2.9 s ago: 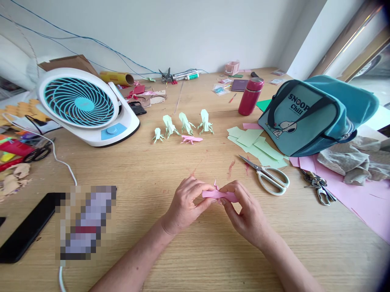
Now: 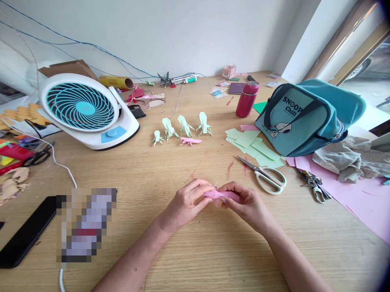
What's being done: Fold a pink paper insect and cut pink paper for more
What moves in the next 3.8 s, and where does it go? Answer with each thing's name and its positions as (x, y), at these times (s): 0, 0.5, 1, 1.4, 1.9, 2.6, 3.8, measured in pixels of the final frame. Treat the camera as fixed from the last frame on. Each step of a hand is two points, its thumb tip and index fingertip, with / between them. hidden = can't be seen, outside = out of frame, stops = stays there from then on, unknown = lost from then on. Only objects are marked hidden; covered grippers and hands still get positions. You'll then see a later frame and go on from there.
pink folded paper insect: (219, 195) (219, 196) (219, 196) (219, 197) (219, 196) (220, 195) (212, 183)
left hand: (210, 196)/(218, 191) (210, 196)/(216, 194) (212, 198)/(216, 195) (213, 197)/(216, 199) (214, 198)/(216, 198) (214, 198)/(217, 195) (207, 190)/(204, 185)
right hand: (220, 198)/(219, 196) (219, 200)/(216, 196) (219, 199)/(217, 196) (218, 198)/(217, 198) (219, 196)/(219, 198) (225, 190)/(221, 184) (225, 189)/(219, 178)

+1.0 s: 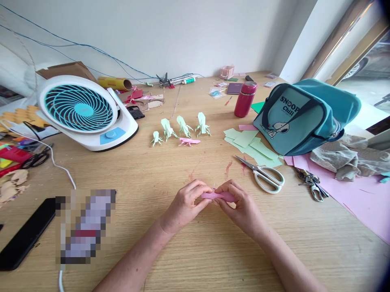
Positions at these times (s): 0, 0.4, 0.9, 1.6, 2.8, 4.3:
pink folded paper insect: (218, 195) (217, 197) (217, 196) (218, 194) (210, 183) (213, 187)
left hand: (210, 197)/(215, 195) (211, 197)/(214, 198) (212, 198)/(215, 198) (212, 198)/(216, 195) (206, 190)/(202, 185) (207, 190)/(207, 188)
right hand: (217, 198)/(215, 196) (217, 198)/(215, 198) (217, 196)/(218, 198) (224, 190)/(219, 184) (224, 189)/(217, 177) (219, 191)/(216, 190)

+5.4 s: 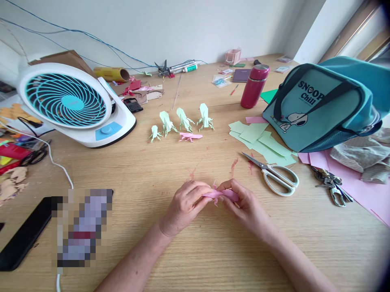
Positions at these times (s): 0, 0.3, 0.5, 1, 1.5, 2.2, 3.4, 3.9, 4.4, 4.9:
left hand: (210, 197)/(217, 194) (210, 198)/(214, 194) (209, 197)/(214, 193) (210, 199)/(216, 195) (209, 198)/(214, 198) (207, 205)/(219, 202) (215, 197)/(215, 195) (216, 198)/(212, 197) stops
right hand: (220, 197)/(219, 196) (219, 198)/(217, 196) (219, 199)/(217, 197) (220, 199)/(218, 200) (221, 197)/(221, 195) (225, 198)/(227, 199) (225, 191)/(222, 193) (222, 196)/(220, 192) (222, 195)/(220, 198) (222, 194)/(217, 199)

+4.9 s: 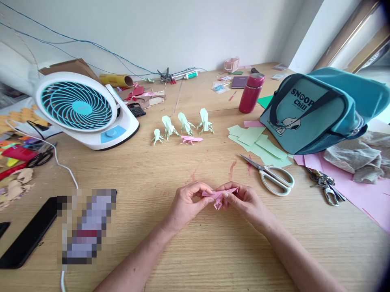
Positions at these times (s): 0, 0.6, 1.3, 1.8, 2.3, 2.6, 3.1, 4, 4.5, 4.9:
right hand: (221, 192)/(217, 197) (220, 192)/(214, 197) (225, 189)/(220, 194) (222, 192)/(224, 192) (221, 195)/(223, 192) (221, 195)/(223, 193) (219, 199)/(217, 197) (220, 196)/(217, 197) (221, 194)/(219, 196) (222, 193)/(220, 195)

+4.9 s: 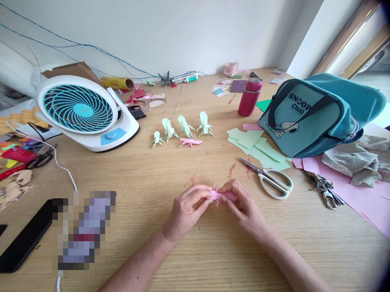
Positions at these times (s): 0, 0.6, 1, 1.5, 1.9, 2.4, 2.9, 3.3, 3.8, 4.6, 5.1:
left hand: (210, 199)/(216, 199) (210, 200)/(216, 199) (211, 200)/(219, 192) (210, 199)/(217, 194) (209, 199)/(216, 194) (207, 195)/(210, 191) (207, 197)/(212, 193) (205, 196)/(211, 190) (211, 197)/(213, 199) (211, 199)/(211, 200) (211, 193)/(216, 198)
right hand: (221, 196)/(219, 198) (221, 198)/(219, 201) (220, 200)/(218, 201) (221, 199)/(218, 200) (219, 200)/(217, 197) (226, 191)/(223, 189) (222, 195)/(219, 196) (225, 192)/(222, 190) (220, 200)/(216, 199) (221, 198)/(219, 197) (220, 202)/(212, 196)

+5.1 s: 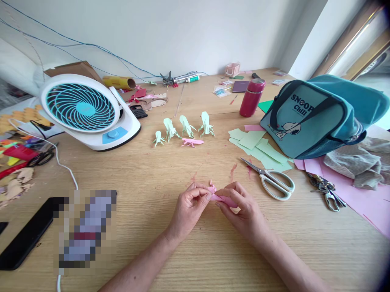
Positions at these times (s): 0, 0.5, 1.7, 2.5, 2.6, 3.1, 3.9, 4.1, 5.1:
left hand: (213, 193)/(217, 198) (212, 194)/(218, 195) (211, 196)/(211, 191) (211, 197)/(214, 193) (212, 197)/(214, 193) (212, 198)/(215, 193) stops
right hand: (221, 202)/(213, 196) (223, 199)/(215, 195) (228, 197)/(221, 195) (229, 200)/(220, 197) (229, 200)/(220, 197) (226, 199)/(221, 197) (224, 199)/(224, 199) stops

